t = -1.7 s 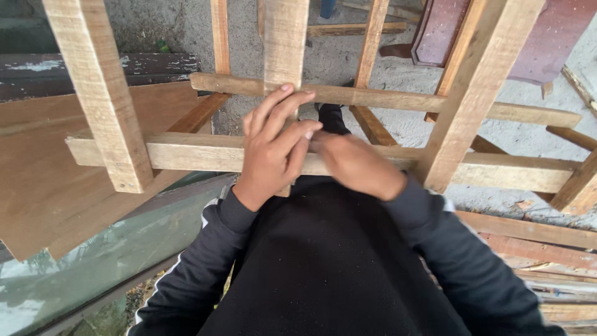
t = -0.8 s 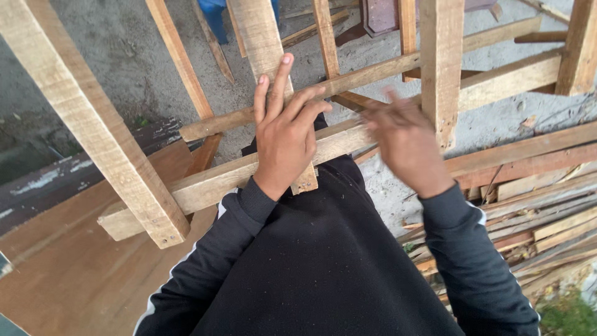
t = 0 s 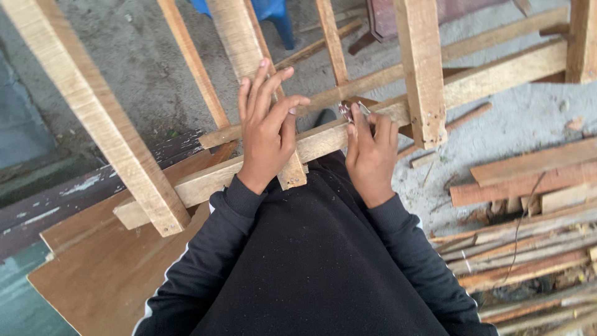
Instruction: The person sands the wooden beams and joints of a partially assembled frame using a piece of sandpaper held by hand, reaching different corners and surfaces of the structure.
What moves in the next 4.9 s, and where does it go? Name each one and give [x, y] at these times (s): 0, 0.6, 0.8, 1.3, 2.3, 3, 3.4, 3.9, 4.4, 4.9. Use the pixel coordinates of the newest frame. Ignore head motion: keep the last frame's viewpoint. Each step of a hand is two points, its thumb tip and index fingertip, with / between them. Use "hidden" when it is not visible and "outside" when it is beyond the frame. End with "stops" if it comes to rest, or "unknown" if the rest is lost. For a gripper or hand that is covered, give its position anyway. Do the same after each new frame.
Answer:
worn maroon sandpaper piece: [351, 112] [259, 95] [261, 126] [281, 155] [276, 160] [219, 179] [234, 180] [259, 177] [253, 182] [237, 188]
left hand: [289, 109]/[306, 106] [199, 149]/[208, 149] [160, 156]/[142, 143] [168, 155]/[158, 145] [139, 175]/[124, 143] [130, 176]/[127, 149] [190, 195]/[193, 187] [182, 186]/[178, 181] [178, 183]/[180, 179] [164, 190]/[169, 183]
right hand: [348, 133]/[352, 113] [260, 120]/[246, 104] [261, 149]/[244, 134] [288, 168]/[273, 160] [264, 159]/[263, 153] [214, 184]/[211, 175] [236, 188]/[235, 181] [257, 188]/[260, 186] [254, 184]/[255, 184] [234, 195]/[236, 193]

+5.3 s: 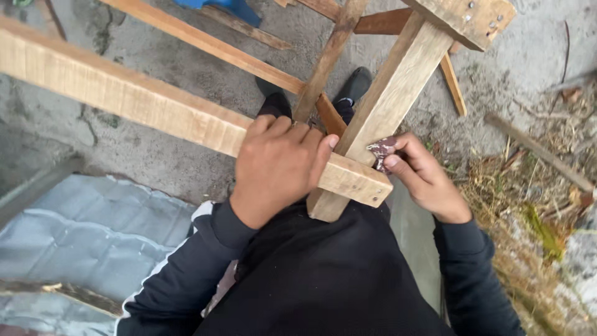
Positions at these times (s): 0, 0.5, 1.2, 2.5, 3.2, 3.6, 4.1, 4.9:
worn maroon sandpaper piece: [383, 151] [378, 181] [320, 211] hidden hidden hidden hidden hidden
left hand: [335, 136]/[310, 149] [337, 138]/[312, 148] [299, 171]/[318, 150] [220, 125]/[225, 111] [123, 72]/[136, 59] [45, 19]/[31, 50] [21, 4]/[23, 45] [5, 3]/[21, 29]
right hand: [389, 158]/[385, 154] [372, 195]/[387, 183] [321, 224]/[326, 223] [298, 155]/[302, 138] [208, 109]/[219, 113] [167, 96]/[185, 100] [152, 93]/[175, 92] [106, 63]/[142, 92]

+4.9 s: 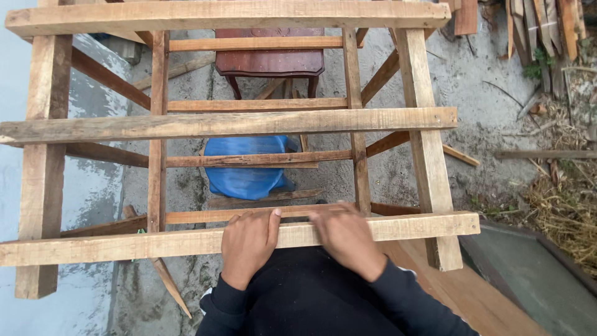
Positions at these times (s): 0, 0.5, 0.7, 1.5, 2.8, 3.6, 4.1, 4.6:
left hand: [278, 212]/[271, 224] [226, 221]/[217, 234] [220, 217]/[217, 229] [162, 228]/[165, 226] [73, 223]/[77, 241] [0, 238]/[11, 231] outside outside
right hand: [308, 221]/[319, 232] [250, 226]/[262, 228] [246, 226]/[256, 225] [211, 234]/[224, 233] [116, 235]/[129, 239] [21, 249]/[36, 235] outside/[14, 234] outside

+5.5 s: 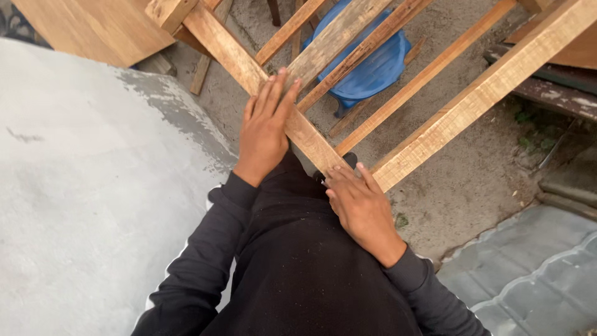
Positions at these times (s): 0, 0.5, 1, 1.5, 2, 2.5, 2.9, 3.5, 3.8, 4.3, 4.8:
worn maroon sandpaper piece: hidden hidden hidden hidden hidden [255, 59] [258, 60] [250, 55] [252, 50] [249, 56] [201, 68]
left hand: [276, 118]/[297, 79] [269, 87]/[290, 65] [259, 82]/[272, 71] [250, 72]/[262, 55] [197, 10]/outside outside outside outside outside stops
right hand: [326, 197]/[326, 183] [313, 147]/[326, 134] [313, 129]/[327, 119] [265, 72]/[274, 43] [239, 69]/[245, 51] [244, 66]/[268, 56] [243, 78]/[266, 64] [236, 61]/[239, 58] [239, 53]/[243, 53] [236, 57]/[240, 58] [202, 61]/[230, 60]

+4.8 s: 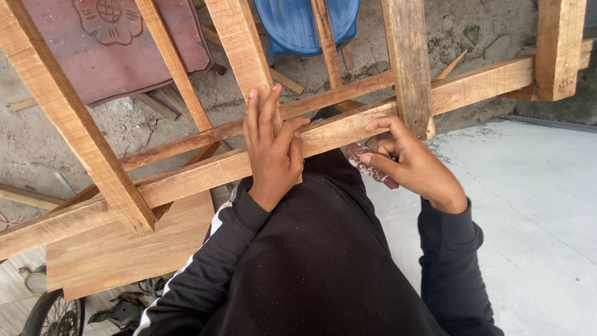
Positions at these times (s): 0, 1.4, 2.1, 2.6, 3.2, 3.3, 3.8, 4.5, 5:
worn maroon sandpaper piece: [369, 162] [379, 102] [348, 114] [346, 137] [350, 127] [357, 124] [355, 123] [346, 130] [386, 122]
left hand: [293, 130]/[306, 123] [293, 131]/[307, 124] [293, 132]/[305, 123] [292, 134]/[304, 127] [292, 135]/[305, 132] [291, 135]/[305, 133] [289, 134]/[304, 129] [311, 132]/[311, 130] [312, 128]/[316, 129]
right hand: [367, 158]/[369, 131] [368, 127]/[373, 122] [342, 137]/[354, 124] [362, 140]/[361, 133] [355, 140]/[351, 112] [355, 133]/[354, 113] [355, 135]/[364, 116] [358, 125]/[361, 125] [382, 124]/[378, 133]

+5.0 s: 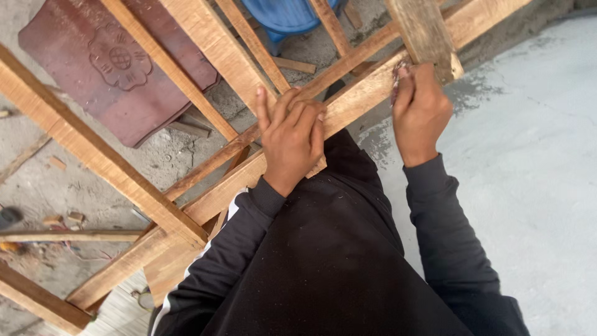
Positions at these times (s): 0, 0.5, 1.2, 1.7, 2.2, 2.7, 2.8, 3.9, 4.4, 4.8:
worn maroon sandpaper piece: [399, 77] [375, 96] [377, 81] [350, 116] [389, 68] [326, 122] [356, 86] [257, 177] [227, 188] [207, 194]
left hand: [319, 110]/[323, 109] [318, 108]/[322, 108] [317, 109]/[321, 107] [311, 115]/[317, 108] [311, 114]/[316, 110] [309, 119]/[314, 111] [296, 124]/[298, 116] [171, 203]/[120, 199] [165, 206]/[104, 207] [132, 234]/[119, 224]
right hand: [396, 80]/[393, 91] [380, 99]/[376, 104] [370, 91]/[366, 95] [362, 119]/[355, 124] [379, 84]/[369, 88] [344, 119]/[342, 124] [350, 109]/[346, 113] [248, 175]/[252, 174] [218, 193]/[217, 189] [208, 198]/[210, 194]

